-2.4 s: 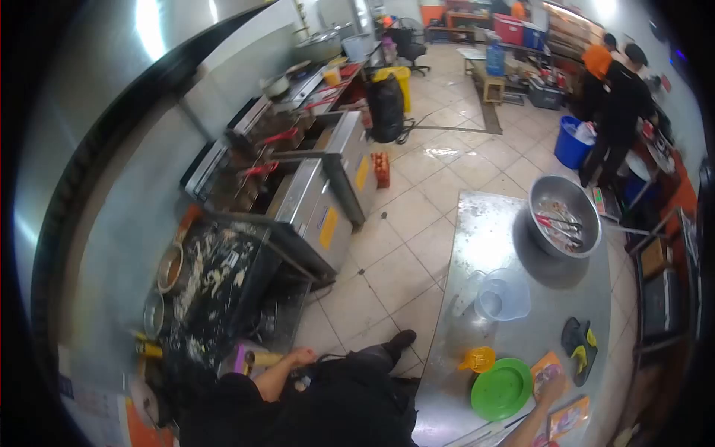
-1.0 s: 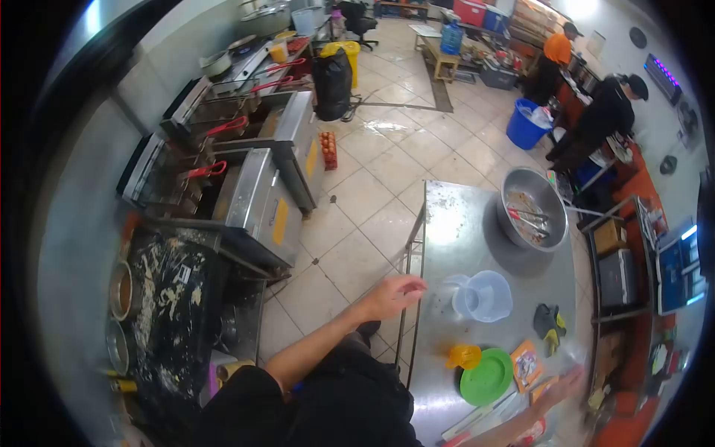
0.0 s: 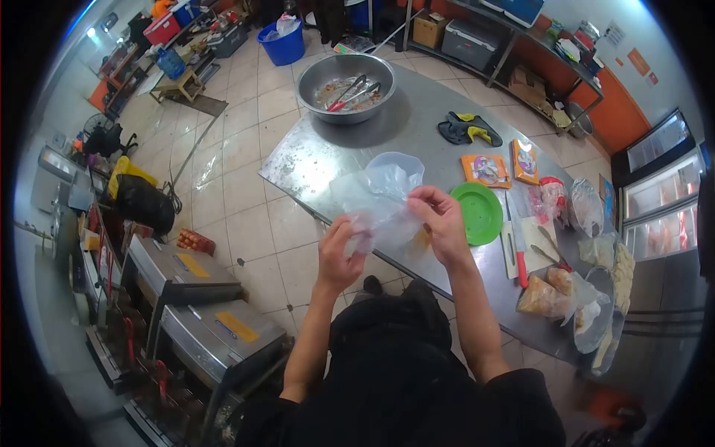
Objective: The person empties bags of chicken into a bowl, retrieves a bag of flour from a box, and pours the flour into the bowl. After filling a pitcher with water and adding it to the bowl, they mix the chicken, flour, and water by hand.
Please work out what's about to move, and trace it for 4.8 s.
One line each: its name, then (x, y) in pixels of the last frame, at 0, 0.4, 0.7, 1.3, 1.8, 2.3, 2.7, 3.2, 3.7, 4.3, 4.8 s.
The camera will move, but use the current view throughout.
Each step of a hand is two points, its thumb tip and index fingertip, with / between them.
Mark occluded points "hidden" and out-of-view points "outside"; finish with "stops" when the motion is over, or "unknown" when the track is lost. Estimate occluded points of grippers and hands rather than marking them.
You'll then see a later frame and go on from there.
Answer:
clear disposable plastic glove: (378, 209) (364, 216) (368, 223) (370, 209) (366, 238) (374, 229) (348, 195) (369, 211) (391, 182) (403, 181) (408, 173)
left hand: (366, 236)/(366, 227) (321, 233)/(335, 201) (336, 213)/(340, 209) (357, 217)/(359, 220) (360, 238)/(357, 241) (325, 250)/(301, 240) (328, 285)/(288, 283) (384, 235)/(380, 234) (412, 239)/(407, 235) (408, 236)/(406, 232) (393, 203)/(390, 187)
right hand: (415, 200)/(411, 188) (402, 202)/(392, 193) (400, 205)/(389, 195) (376, 234)/(379, 224) (374, 248)/(374, 239) (415, 238)/(423, 226) (410, 258)/(417, 239) (392, 234)/(382, 230) (428, 195)/(401, 177) (429, 177)/(410, 163) (411, 161)/(407, 145)

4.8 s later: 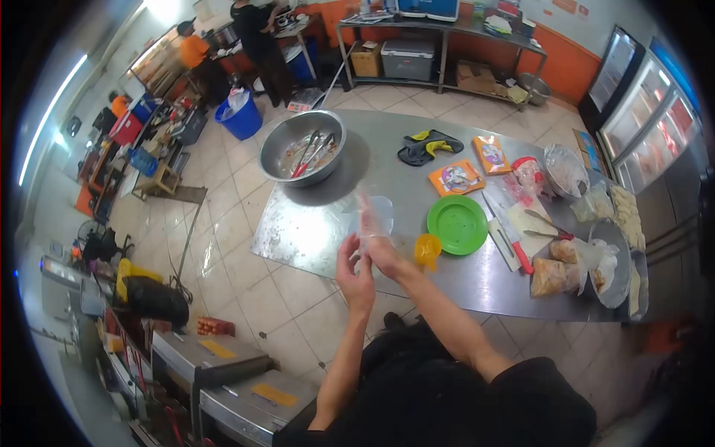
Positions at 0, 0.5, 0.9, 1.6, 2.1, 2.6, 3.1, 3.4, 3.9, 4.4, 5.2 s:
clear disposable plastic glove: (370, 218) (382, 175) (397, 179) (410, 170) (398, 191) (392, 195) (420, 193) (446, 195) (390, 348) (373, 363) (380, 221)
left hand: (365, 249)/(358, 235) (373, 214)/(376, 212) (390, 223)/(392, 220) (395, 194)/(400, 197) (407, 222)/(407, 219) (409, 234)/(406, 232) (442, 248)/(433, 249) (457, 271)/(445, 270) (412, 272)/(433, 268) (421, 303)/(419, 307) (383, 262)/(381, 257)
right hand: (366, 208)/(362, 192) (372, 156)/(366, 149) (387, 161)/(380, 158) (434, 145)/(412, 136) (432, 155)/(389, 143) (393, 161)/(372, 164) (420, 152)/(398, 145) (483, 144)/(428, 114) (436, 369)/(371, 381) (424, 332)/(322, 342) (443, 180)/(366, 139)

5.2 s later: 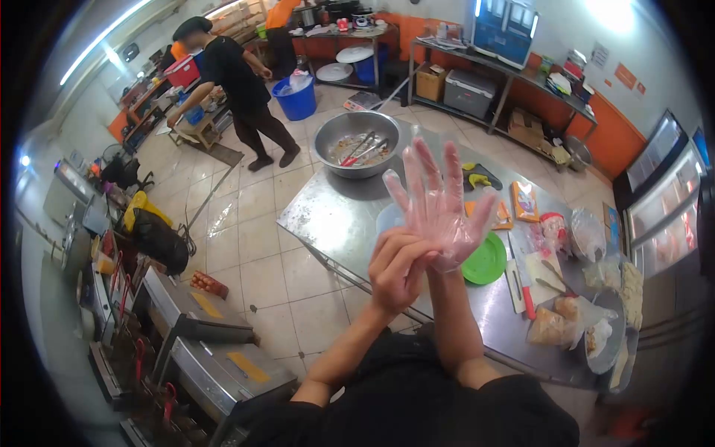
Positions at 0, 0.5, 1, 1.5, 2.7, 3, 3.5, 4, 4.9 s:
clear plastic pitcher: (390, 220) (390, 220) (390, 220) (390, 220) (393, 230) (392, 246) (496, 336) (615, 348) (623, 339)
clear disposable plastic glove: (441, 212) (427, 253) (422, 237) (426, 212) hidden hidden hidden hidden hidden
left hand: (431, 250)/(432, 245) (368, 215)/(371, 209) (372, 248)/(356, 227) (426, 259)/(423, 253) (367, 235)/(373, 247) (360, 251)/(363, 249) (469, 346)/(464, 342) (608, 361)/(603, 349) (623, 347)/(613, 350)
right hand: (501, 193)/(450, 142) (476, 225)/(404, 194) (470, 205)/(405, 171) (456, 175)/(433, 154) (510, 346)/(512, 342) (528, 376)/(530, 374) (600, 375)/(599, 372) (610, 344)/(613, 337) (610, 333)/(610, 320)

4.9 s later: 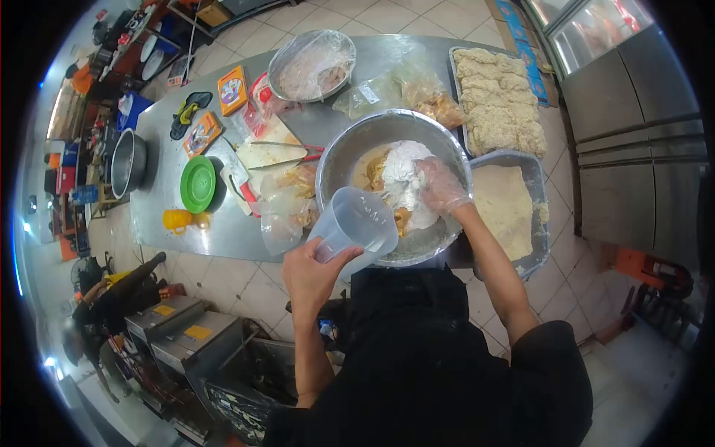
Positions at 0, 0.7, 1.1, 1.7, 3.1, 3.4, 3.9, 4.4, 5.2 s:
clear plastic pitcher: (356, 228) (349, 237) (331, 248) (329, 245) (335, 249) (337, 247) (344, 248) (351, 246) (336, 244)
left hand: (357, 246)/(327, 256) (348, 260)/(328, 260) (328, 281)/(318, 279) (325, 280)/(315, 278) (331, 283)/(320, 278) (331, 281)/(320, 276) (335, 275)/(322, 274) (359, 255)/(329, 262) (340, 261)/(316, 260)
right hand: (426, 185)/(418, 161) (423, 211)/(398, 172) (410, 177)/(410, 160) (396, 173)/(405, 148) (396, 161)/(402, 151) (363, 175)/(367, 147) (403, 168)/(403, 148) (414, 194)/(400, 168) (382, 199)/(377, 181)

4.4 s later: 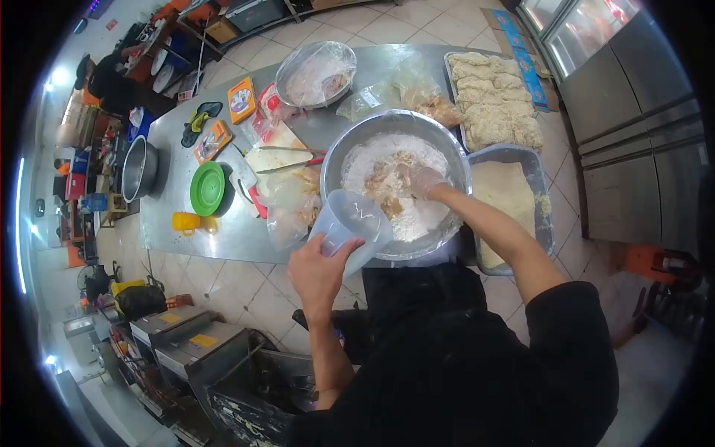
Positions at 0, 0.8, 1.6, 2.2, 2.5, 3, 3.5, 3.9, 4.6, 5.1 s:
clear plastic pitcher: (351, 228) (336, 228) (244, 256) (241, 245) stops
left hand: (359, 239)/(330, 248) (340, 246)/(317, 248) (236, 286)/(248, 283) (248, 267)/(262, 262) (296, 272)/(296, 269) (332, 216)/(324, 206) stops
right hand: (416, 193)/(402, 168) (384, 198)/(379, 181) (361, 198)/(358, 174) (408, 161)/(408, 141) (423, 191)/(427, 175) (349, 165)/(358, 161) (423, 218)/(417, 207) (402, 160)/(400, 150) (383, 209)/(377, 198) (404, 179)/(419, 157)

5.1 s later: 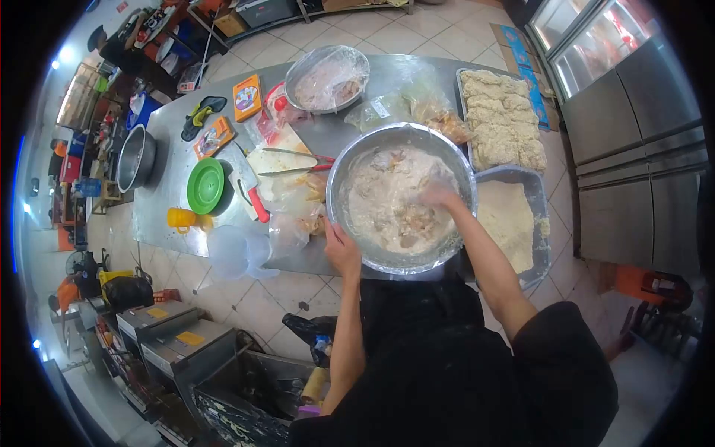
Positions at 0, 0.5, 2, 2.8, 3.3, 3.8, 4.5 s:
right hand: (410, 193)/(425, 172) (366, 205)/(366, 200) (408, 183)/(402, 164) (369, 205)/(370, 195) (405, 198)/(406, 196) (383, 174)/(390, 154) (415, 199)/(411, 175)

